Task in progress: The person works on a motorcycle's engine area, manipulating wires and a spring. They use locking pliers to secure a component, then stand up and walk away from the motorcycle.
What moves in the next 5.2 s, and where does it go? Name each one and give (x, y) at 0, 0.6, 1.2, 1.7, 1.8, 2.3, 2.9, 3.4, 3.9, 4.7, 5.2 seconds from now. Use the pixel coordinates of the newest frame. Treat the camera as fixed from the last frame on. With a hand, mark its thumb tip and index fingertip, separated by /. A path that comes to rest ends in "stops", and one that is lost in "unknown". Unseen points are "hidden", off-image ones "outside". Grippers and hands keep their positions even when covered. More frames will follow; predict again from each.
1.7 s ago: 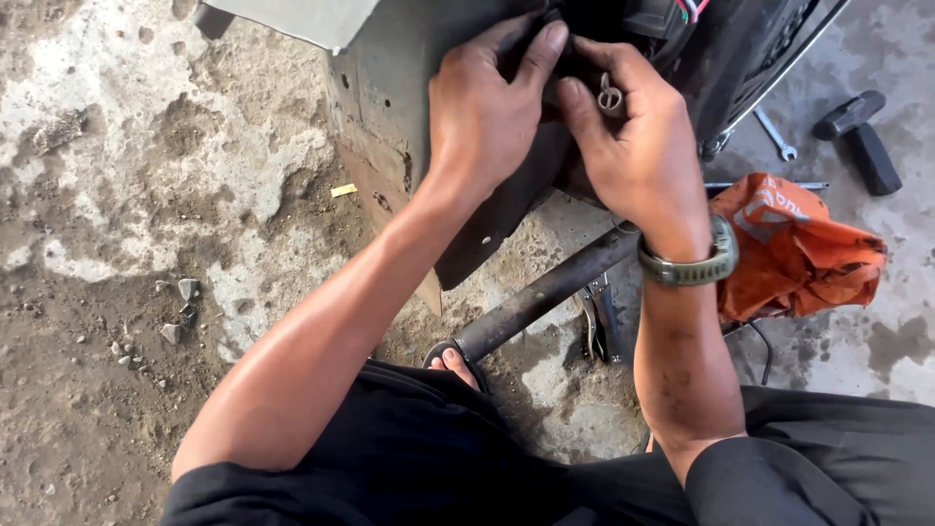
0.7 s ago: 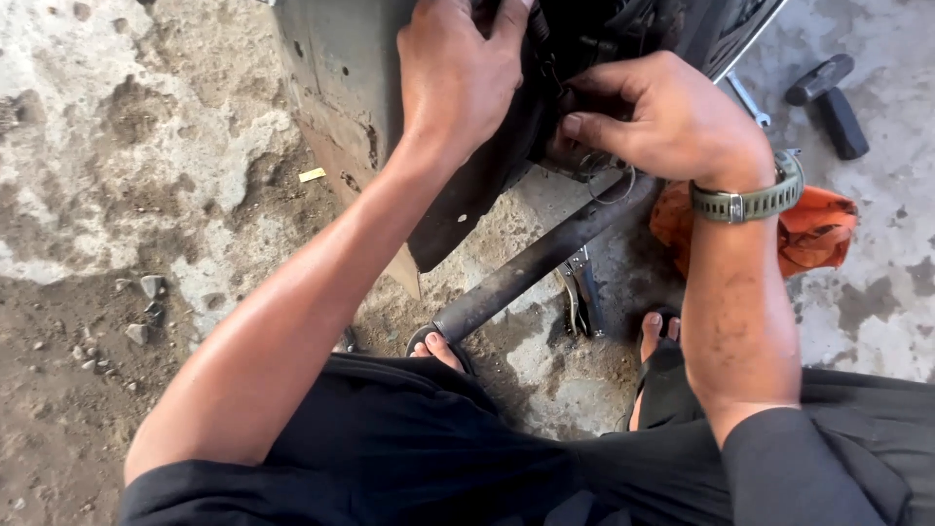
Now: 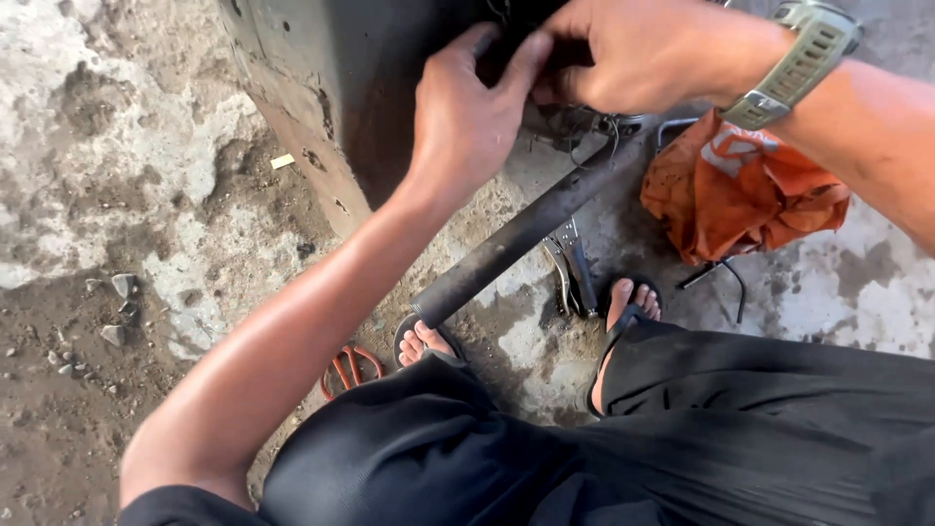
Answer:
metal coil spring: (517, 63) (502, 72) (516, 99) (524, 91) (524, 91) (529, 85) (526, 86) (532, 84) (531, 89) (548, 87) (555, 83)
locking pliers: (571, 269) (571, 269) (571, 269) (571, 269) (571, 269) (571, 269) (571, 269) (571, 269) (598, 257) (642, 201) (637, 194)
left hand: (540, 38)/(529, 46) (526, 57)/(499, 73) (523, 75)/(526, 102) (528, 65)/(531, 94) (530, 66)/(532, 98) (537, 63)/(534, 97) (532, 63)/(533, 74) (539, 58)/(526, 79) (539, 64)/(527, 85) (555, 61)/(542, 87) (558, 56)/(549, 84)
right hand: (545, 85)/(562, 94) (534, 117)/(599, 113) (656, 113)/(640, 85) (605, 178)/(627, 120) (641, 168)/(617, 169) (563, 205)/(615, 169) (563, 223)/(615, 164) (559, 286)/(589, 262) (597, 291)/(605, 273) (637, 245)/(656, 232) (634, 254)/(625, 197)

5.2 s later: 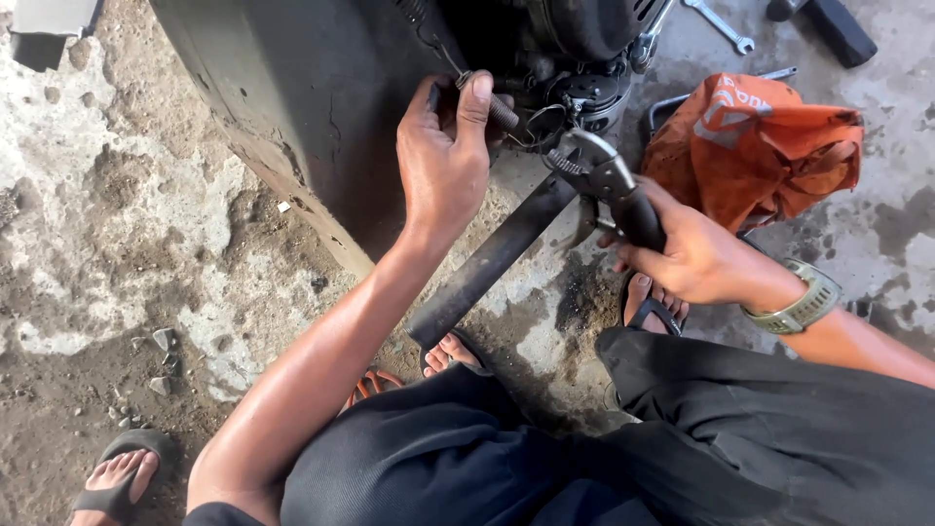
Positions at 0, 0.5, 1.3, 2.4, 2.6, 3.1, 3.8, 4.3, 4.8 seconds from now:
locking pliers: (611, 190) (686, 172) (589, 194) (583, 189) (618, 179) (603, 190) (575, 190) (572, 191) (565, 188)
right hand: (619, 250)/(603, 194) (720, 267)/(630, 214) (626, 258)/(589, 169) (610, 261)/(565, 221) (623, 258)/(586, 214) (620, 259)/(584, 180) (603, 256)/(575, 163) (599, 247)/(585, 225) (566, 226)/(596, 227)

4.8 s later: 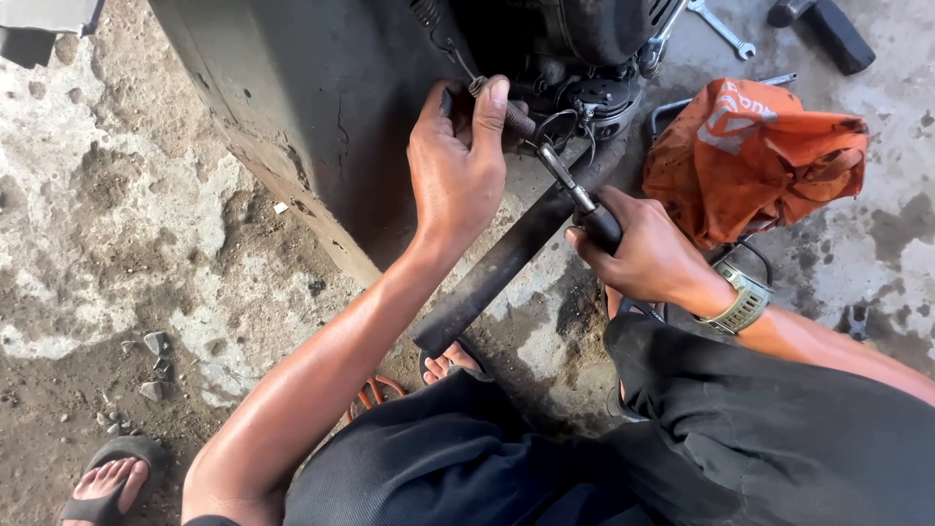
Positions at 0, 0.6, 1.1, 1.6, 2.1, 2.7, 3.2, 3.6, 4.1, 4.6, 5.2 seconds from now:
metal coil spring: (508, 111) (507, 99) (522, 92) (489, 105) (486, 101) (487, 94) (493, 98) (492, 99) (487, 104) (476, 115) (469, 141)
locking pliers: (580, 199) (581, 196) (602, 194) (582, 209) (573, 207) (569, 201) (572, 209) (569, 209) (562, 216) (565, 231) (569, 256)
dark metal pipe lever: (513, 253) (513, 253) (513, 253) (513, 253) (513, 253) (513, 253) (513, 253) (513, 253) (513, 253) (513, 253) (528, 236)
left hand: (502, 84)/(501, 108) (633, 238)/(568, 208) (661, 233)/(614, 213) (629, 229)/(597, 213) (619, 223)/(588, 215) (618, 228)/(592, 219) (616, 231)/(588, 222) (610, 230)/(582, 228) (605, 226)/(579, 234) (597, 272)/(549, 280) (518, 260)/(507, 210)
right hand: (574, 234)/(604, 236) (600, 251)/(596, 225) (609, 239)/(634, 192) (609, 266)/(639, 226) (624, 293)/(643, 298) (619, 304)/(627, 328) (602, 315)/(637, 340) (587, 288)/(592, 236) (587, 297)/(601, 282) (589, 289)/(587, 292) (582, 301)/(590, 318)

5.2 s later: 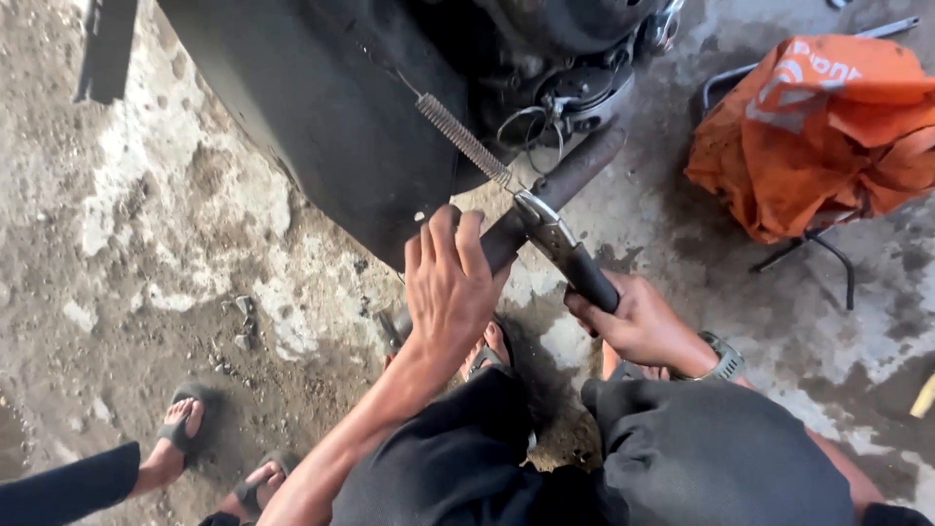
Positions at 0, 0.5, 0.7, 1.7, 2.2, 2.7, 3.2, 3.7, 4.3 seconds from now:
metal coil spring: (463, 137) (459, 132) (460, 123) (466, 131) (466, 129) (473, 125) (483, 132) (489, 127) (496, 123)
locking pliers: (565, 251) (578, 251) (582, 248) (602, 255) (605, 249) (608, 243) (597, 246) (600, 243) (606, 240)
dark metal pipe lever: (508, 234) (513, 227) (518, 217) (534, 225) (536, 228) (537, 227) (506, 242) stops
left hand: (508, 255)/(477, 210) (494, 248)/(501, 168) (494, 240)/(507, 168) (503, 219)/(519, 172) (505, 220)/(519, 172) (505, 214)/(520, 164) (583, 290)/(580, 308) (612, 296)/(655, 314) (612, 292)/(647, 333)
right hand: (575, 298)/(582, 316) (586, 305)/(602, 322) (589, 304)/(607, 322) (613, 314)/(638, 340) (623, 310)/(652, 341) (629, 302)/(660, 327) (596, 307)/(607, 296) (599, 284)/(625, 288) (608, 274)/(636, 274)

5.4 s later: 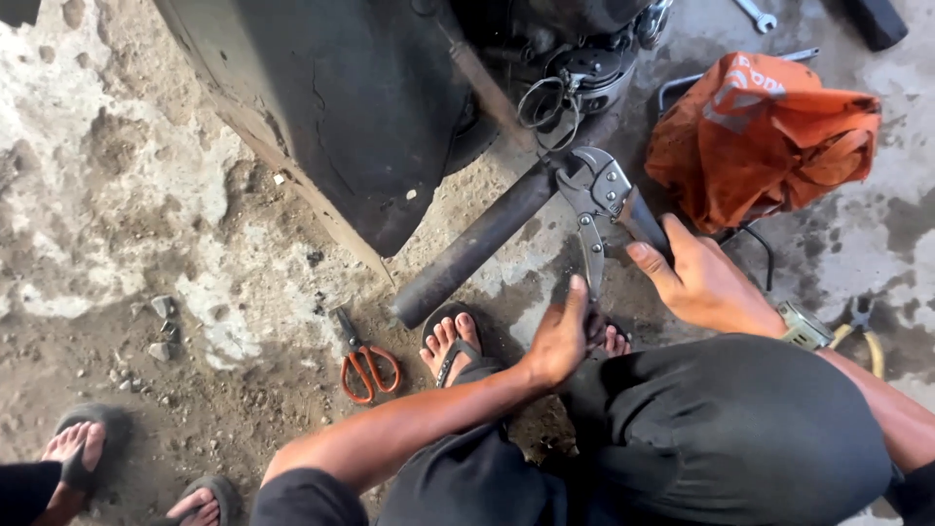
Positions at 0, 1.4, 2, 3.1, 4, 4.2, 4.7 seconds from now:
locking pliers: (609, 209) (572, 226) (566, 223) (575, 235) stops
dark metal pipe lever: (501, 222) (513, 207) (521, 214) stops
left hand: (578, 274)/(585, 332) (485, 270)/(451, 257) (521, 90)/(473, 105) (510, 190)/(474, 186) unknown
right hand: (631, 247)/(669, 261) (589, 232)/(609, 235) (582, 234)/(600, 223) (606, 248)/(617, 237) unknown

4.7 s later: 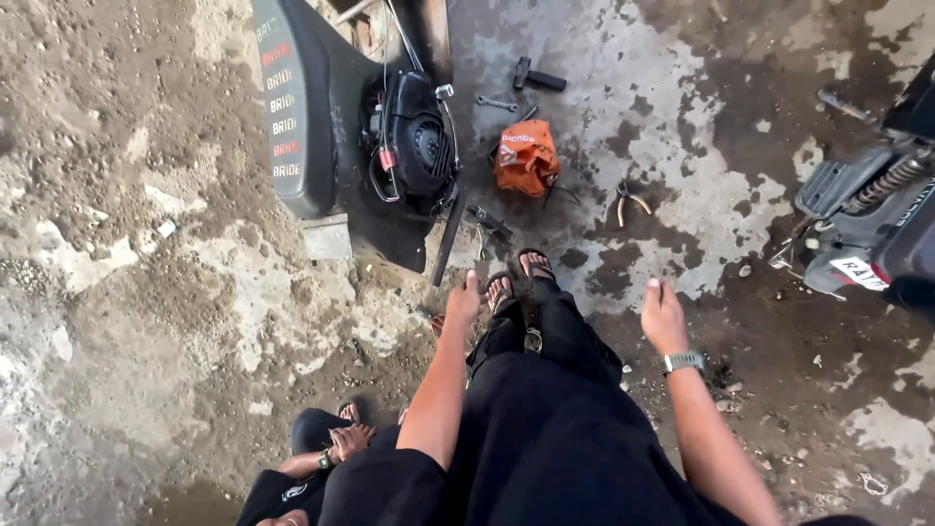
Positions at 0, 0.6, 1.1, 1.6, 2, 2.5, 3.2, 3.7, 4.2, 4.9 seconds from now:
left hand: (472, 273)/(478, 285) (484, 279)/(470, 287) (643, 268)/(620, 268) (647, 262)/(623, 267) (588, 287)/(570, 292) (600, 293)/(583, 296) (627, 301)/(604, 301) (718, 371)/(691, 362) (854, 419)/(815, 405) outside
right hand: (646, 279)/(651, 281) (735, 272)/(732, 274) (883, 257)/(858, 254) (856, 292)/(832, 291) (860, 280)/(830, 281) (845, 300)/(817, 300) (856, 347)/(828, 338) outside/(930, 465) outside outside

